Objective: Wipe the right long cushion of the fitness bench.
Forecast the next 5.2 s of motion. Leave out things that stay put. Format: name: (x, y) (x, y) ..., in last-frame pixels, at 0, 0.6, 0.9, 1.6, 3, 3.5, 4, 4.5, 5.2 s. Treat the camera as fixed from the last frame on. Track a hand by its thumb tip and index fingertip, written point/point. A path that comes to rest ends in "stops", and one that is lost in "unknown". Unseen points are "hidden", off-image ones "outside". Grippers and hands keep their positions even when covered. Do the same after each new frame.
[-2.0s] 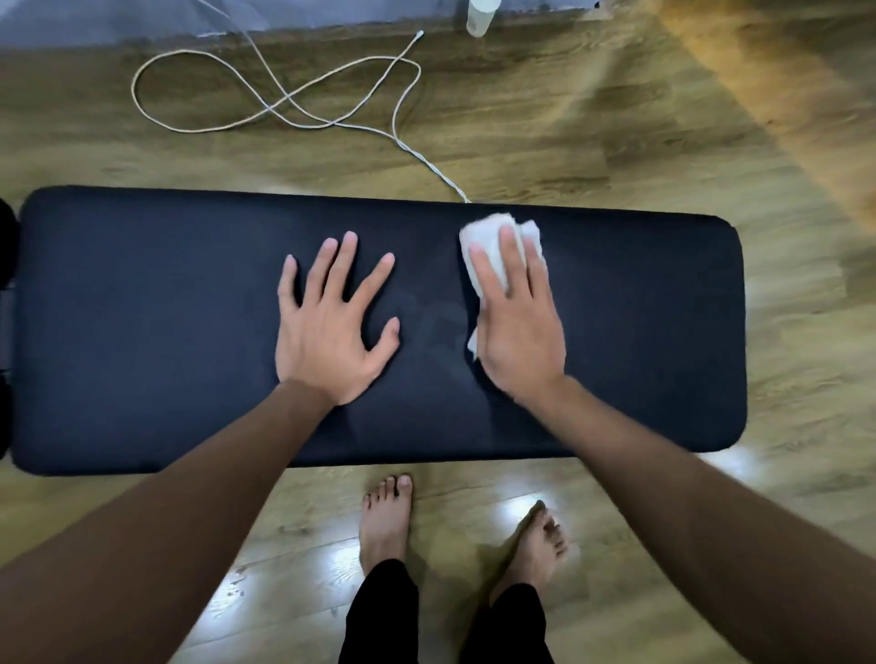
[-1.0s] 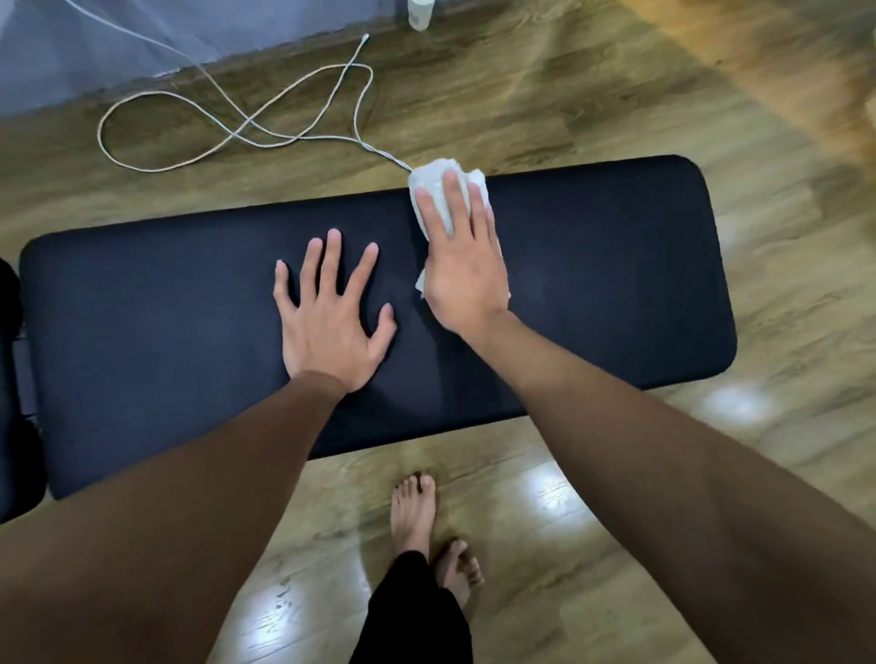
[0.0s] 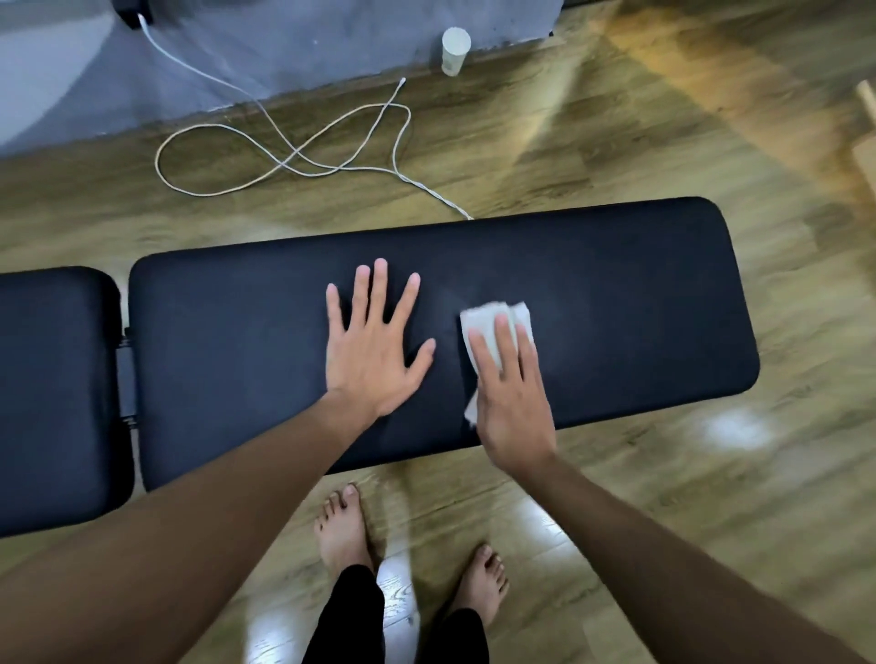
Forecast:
folded white tissue paper: (498, 345) (438, 224) (446, 316) (453, 359) (435, 319) (374, 301) (362, 250) (343, 369) (322, 256)
left hand: (421, 336)/(399, 274) (381, 355)/(357, 293) (380, 354)/(357, 293) (379, 355)/(356, 293) (285, 359)/(265, 297) stops
right hand: (488, 391)/(480, 335) (430, 267)/(425, 211) (440, 354)/(429, 301) (444, 388)/(432, 339) (424, 351)/(412, 299) (368, 347)/(355, 287) (356, 290)/(344, 235) (343, 412)/(320, 354) (323, 312)/(301, 251)

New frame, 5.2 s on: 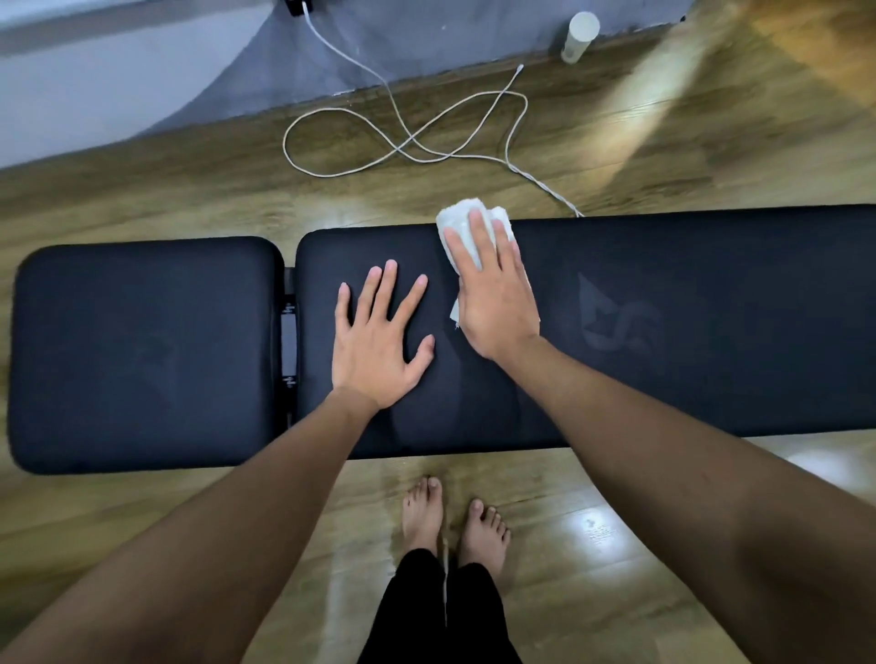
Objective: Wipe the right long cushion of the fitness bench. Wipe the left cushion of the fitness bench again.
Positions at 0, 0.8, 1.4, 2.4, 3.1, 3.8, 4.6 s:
folded white tissue paper: (476, 242) (408, 219) (409, 330) (417, 360) (362, 236) (326, 272) (299, 400)
left hand: (427, 336)/(415, 275) (363, 341)/(349, 283) (362, 341)/(348, 284) (343, 340)/(329, 285) (247, 356)/(231, 299) (248, 356)/(231, 300) (171, 370)/(143, 314)
right hand: (468, 297)/(457, 236) (407, 261)/(395, 212) (410, 355)/(392, 307) (412, 401)/(396, 348) (359, 278)/(345, 227) (332, 311)/(307, 262) (303, 435)/(274, 391)

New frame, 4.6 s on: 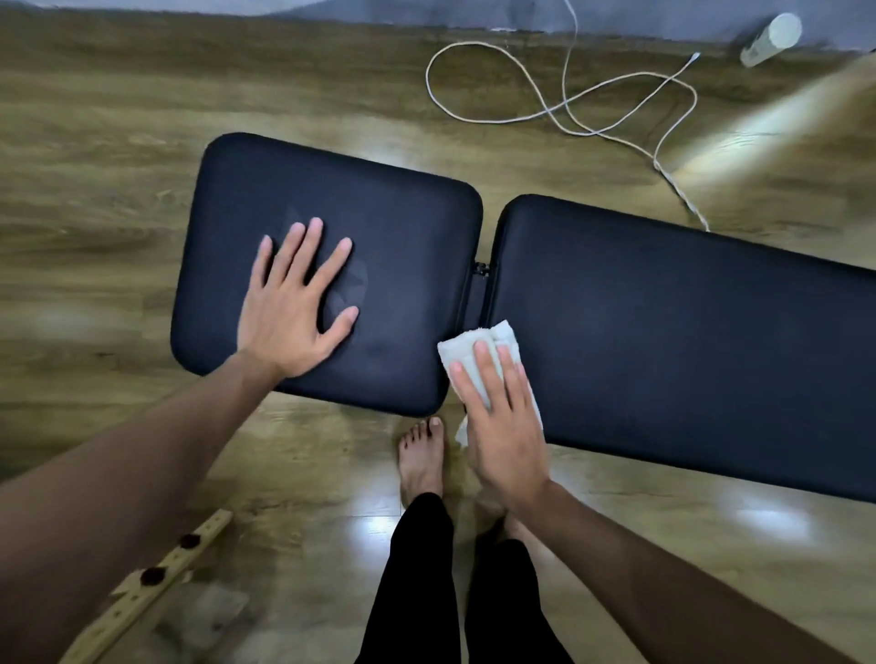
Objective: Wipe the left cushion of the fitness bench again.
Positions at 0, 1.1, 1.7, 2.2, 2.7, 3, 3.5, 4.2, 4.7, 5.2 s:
folded white tissue paper: (483, 368) (413, 275) (384, 329) (402, 177) (354, 342) (368, 196) (306, 337) (276, 278) (245, 158) (198, 297)
left hand: (352, 303)/(340, 237) (347, 305)/(339, 237) (339, 299)/(338, 239) (291, 288)/(277, 223) (290, 289)/(276, 223) (292, 289)/(277, 223) (237, 273)/(221, 218) (214, 322)/(200, 263) (213, 366)/(213, 322) (170, 354)/(151, 308)
right hand: (479, 403)/(460, 353) (414, 317)/(390, 265) (380, 370)/(362, 314) (402, 221)/(390, 163) (344, 385)/(330, 333) (373, 244)/(353, 180) (295, 390)/(277, 327) (283, 334)/(249, 273) (257, 213)/(223, 151) (217, 351)/(184, 290)

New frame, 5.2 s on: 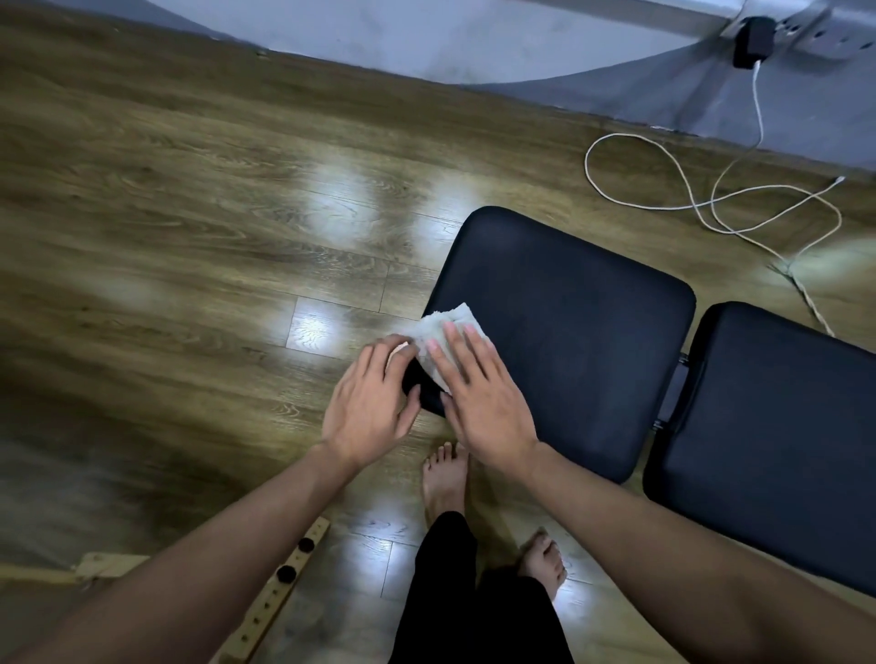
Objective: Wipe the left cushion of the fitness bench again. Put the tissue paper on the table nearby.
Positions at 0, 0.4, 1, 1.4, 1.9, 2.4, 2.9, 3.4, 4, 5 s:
folded white tissue paper: (449, 342) (484, 367) (585, 368) (593, 369) (668, 375) hidden hidden hidden hidden hidden
left hand: (415, 387)/(410, 345) (459, 399)/(470, 345) (557, 406)/(573, 359) (548, 397)/(580, 356) (590, 371)/(645, 340) unknown
right hand: (450, 390)/(445, 336) (505, 403)/(500, 361) (609, 406)/(618, 364) (616, 415)/(621, 377) (714, 430)/(703, 392) unknown

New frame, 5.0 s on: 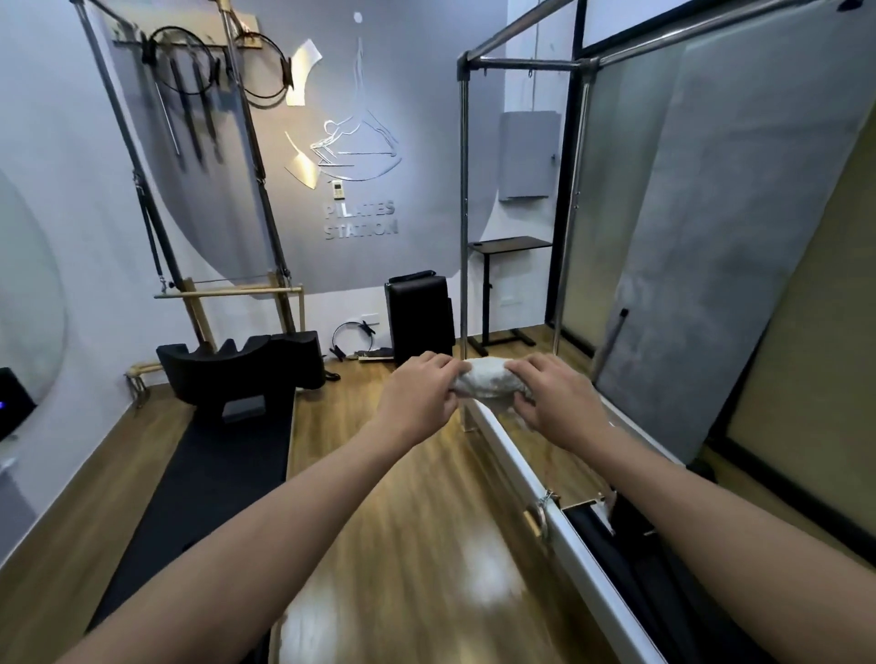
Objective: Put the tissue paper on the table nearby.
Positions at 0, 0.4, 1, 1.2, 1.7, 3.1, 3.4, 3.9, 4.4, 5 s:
folded white tissue paper: (487, 381) (472, 296) (406, 244) (400, 236) (389, 227) (473, 226) (489, 225) (501, 230) (499, 239) (502, 240)
left hand: (449, 390)/(462, 364) (449, 298)/(456, 284) (392, 244)/(395, 234) (388, 241)/(390, 232) (377, 233)/(379, 227) (466, 225)/(471, 222) (483, 225)/(487, 223) (495, 232)/(497, 228) (494, 244)/(495, 240) (500, 240)/(498, 240)
right hand: (520, 397)/(512, 368) (491, 301)/(486, 286) (416, 247)/(413, 236) (409, 238)/(406, 229) (396, 231)/(394, 225) (477, 229)/(478, 225) (493, 228)/(494, 224) (505, 232)/(505, 228) (506, 242)/(503, 239) (507, 241)/(506, 239)

